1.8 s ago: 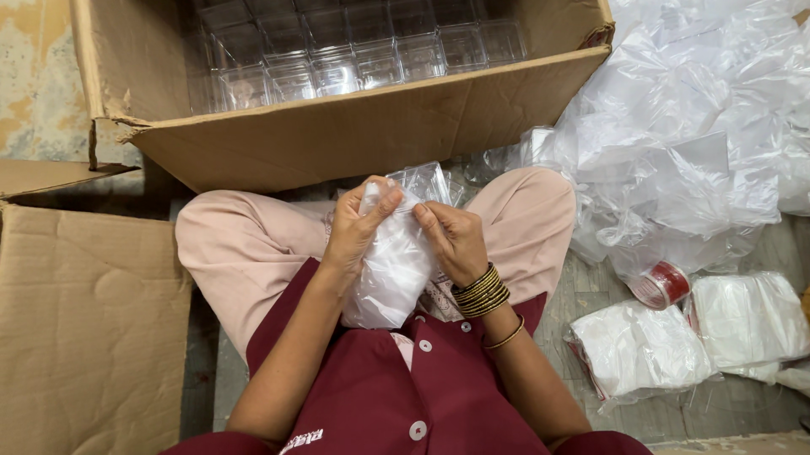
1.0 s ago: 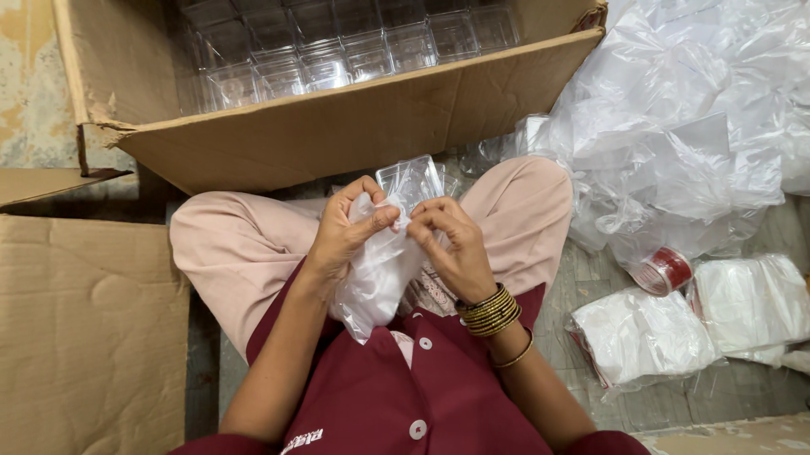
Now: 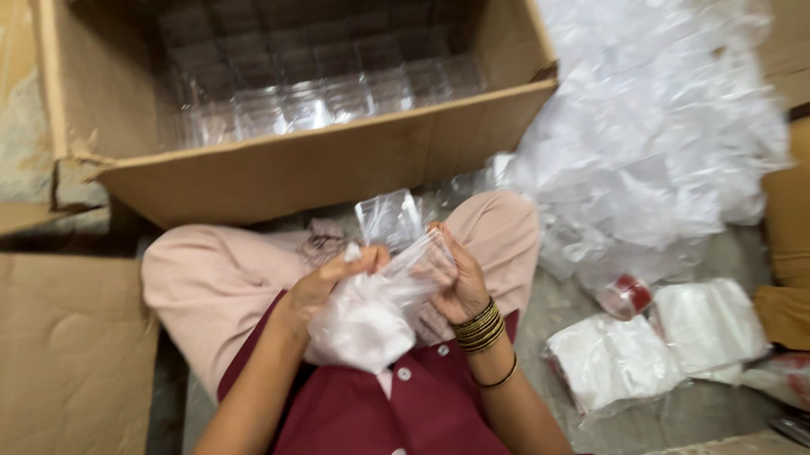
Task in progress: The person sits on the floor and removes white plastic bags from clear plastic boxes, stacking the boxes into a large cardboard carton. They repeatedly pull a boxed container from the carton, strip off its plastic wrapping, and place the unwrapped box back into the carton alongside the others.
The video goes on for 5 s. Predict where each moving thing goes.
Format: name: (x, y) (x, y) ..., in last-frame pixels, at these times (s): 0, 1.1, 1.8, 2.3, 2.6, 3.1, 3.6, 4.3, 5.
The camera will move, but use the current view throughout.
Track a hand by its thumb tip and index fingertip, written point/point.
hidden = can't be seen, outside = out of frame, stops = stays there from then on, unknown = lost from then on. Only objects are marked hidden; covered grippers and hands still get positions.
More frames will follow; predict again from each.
bundle of white plastic bags: (363, 322) (389, 277) (366, 316) (361, 279) (365, 279) (358, 293) (356, 298) (357, 300) (368, 311)
clear plastic box: (390, 220) (411, 232) (400, 295) hidden hidden hidden hidden hidden hidden
thin translucent plastic bag: (411, 272) (410, 257) (392, 293) (639, 109) hidden hidden hidden hidden hidden
left hand: (374, 265)/(385, 266) (408, 208)/(405, 188) (385, 236)/(395, 238) (337, 200)/(355, 216) (337, 203)/(357, 213) (334, 222)/(349, 241) (354, 237)/(353, 235) (351, 241)/(352, 239) (373, 261)/(371, 250)
right hand: (444, 233)/(431, 233) (438, 247)/(432, 236) (435, 263)/(424, 263) (653, 91)/(660, 85) (380, 254)/(387, 222) (362, 251)/(380, 260) (371, 239)/(375, 246) (380, 240)/(378, 247) (423, 264)/(430, 238)

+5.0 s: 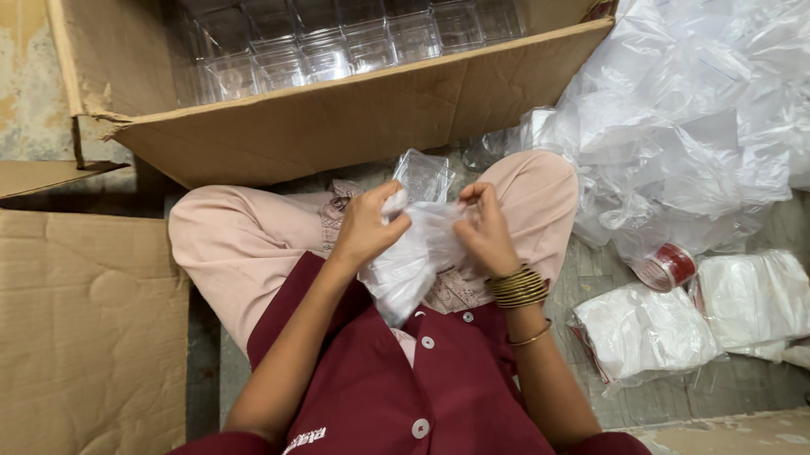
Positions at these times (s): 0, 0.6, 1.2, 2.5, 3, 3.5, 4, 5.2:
bundle of white plastic bags: (399, 268) (381, 239) (394, 253) (394, 242) (388, 246) (389, 250) (386, 253) (387, 259)
clear plastic box: (423, 178) (424, 183) (412, 228) hidden hidden hidden hidden hidden
thin translucent plastic bag: (428, 234) (407, 218) (410, 234) hidden hidden hidden hidden hidden
left hand: (404, 217)/(402, 205) (415, 174)/(409, 147) (403, 171)/(397, 180) (388, 182)/(394, 176) (393, 183)/(394, 180) (392, 191)/(392, 186) (388, 190)/(388, 190) (394, 196)/(393, 193)
right hand: (456, 221)/(464, 193) (443, 210)/(459, 171) (438, 193)/(429, 183) (422, 175)/(420, 182) (414, 193)/(413, 193) (416, 194)/(415, 203) (410, 200)/(406, 201) (421, 203)/(416, 201)

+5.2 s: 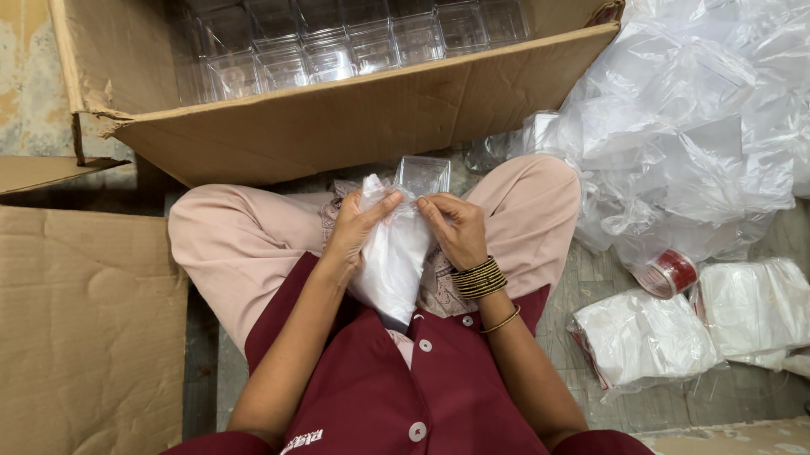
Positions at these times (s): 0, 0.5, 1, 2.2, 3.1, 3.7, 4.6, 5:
bundle of white plastic bags: (390, 259) (391, 273) (374, 244) (363, 244) (362, 255) (361, 257) (360, 270) (361, 256)
clear plastic box: (423, 178) (423, 178) (423, 178) (382, 195) (366, 223) (389, 236) (348, 246) (530, 209)
thin translucent plastic bag: (405, 227) (432, 223) (409, 221) (386, 212) (376, 237) (394, 255) (351, 248) (495, 202)
left hand: (397, 197)/(397, 193) (396, 213)/(400, 209) (410, 183)/(420, 144) (374, 176)/(366, 171) (360, 185)/(370, 182) (373, 201)/(371, 201) (363, 212)/(381, 222) (345, 182)/(366, 203)
right hand: (425, 204)/(419, 201) (460, 201)/(452, 192) (447, 204)/(452, 190) (408, 179)/(402, 162) (391, 205)/(385, 179) (404, 217)/(401, 201) (409, 207)/(409, 206) (589, 151)/(560, 148)

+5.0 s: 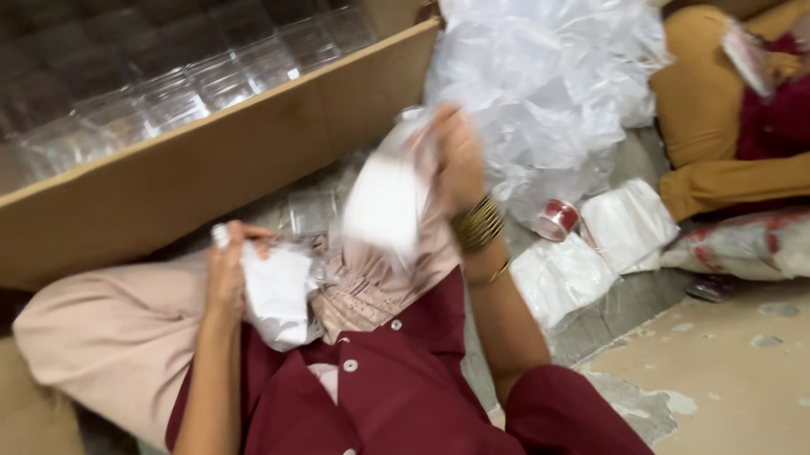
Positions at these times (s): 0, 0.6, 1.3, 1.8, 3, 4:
bundle of white plastic bags: (278, 293) (290, 283) (287, 273) (293, 279) (292, 282) (286, 305)
clear plastic box: (311, 212) (311, 212) (302, 208) (301, 201) (301, 201) (262, 251)
thin translucent plastic bag: hidden hidden hidden (297, 249) (305, 241) (258, 251)
left hand: (236, 224)/(268, 238) (253, 236)/(268, 232) (254, 225)/(254, 222) (263, 225)/(264, 220) (273, 225)/(273, 219) (273, 217)/(282, 239)
right hand: (451, 131)/(428, 135) (358, 158)/(362, 138) (318, 211)/(306, 176) (284, 217)/(289, 221) (332, 213)/(330, 177) (294, 223)/(295, 230)

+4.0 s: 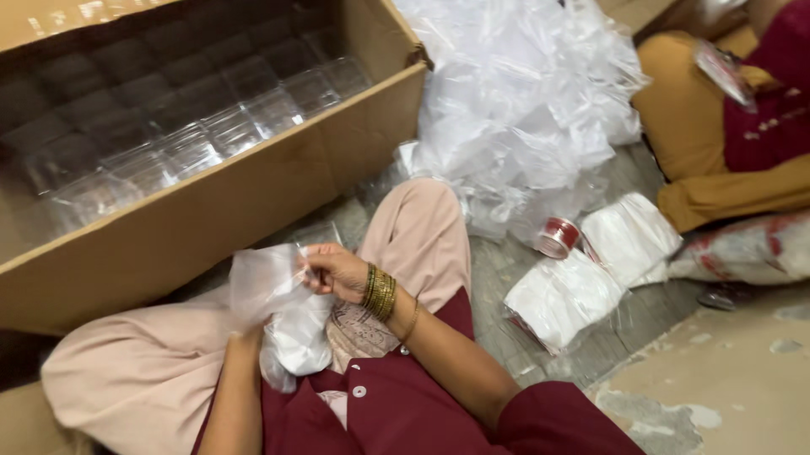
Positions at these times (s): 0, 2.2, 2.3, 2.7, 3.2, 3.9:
bundle of white plastic bags: (297, 339) (293, 322) (290, 321) (286, 322) stops
clear plastic box: hidden (147, 78) (147, 78) (180, 47) (174, 52) (175, 85)
left hand: (282, 252)/(291, 273) (286, 261)/(280, 253) stops

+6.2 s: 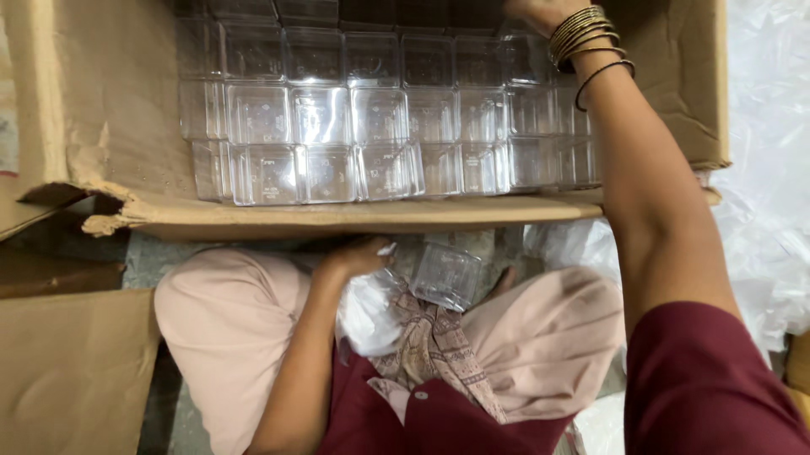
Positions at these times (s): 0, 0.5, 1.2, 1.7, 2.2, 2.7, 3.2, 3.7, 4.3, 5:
bundle of white plastic bags: (370, 312) (376, 321) (373, 314) (380, 316) (371, 319) (427, 439) (434, 442) (441, 447) outside outside
clear plastic box: hidden (492, 282) (468, 297) stops
clear plastic box: hidden hidden hidden (555, 43) (529, 230) (508, 331) (518, 328) stops
left hand: (397, 259)/(396, 240) (409, 287)/(405, 275) (407, 267)/(403, 252) (414, 253)/(409, 244) (389, 242)/(370, 257) (397, 377)/(412, 363) (453, 387)/(448, 381) (461, 386)/(453, 384) (460, 391)/(457, 388) (465, 388)/(465, 383)

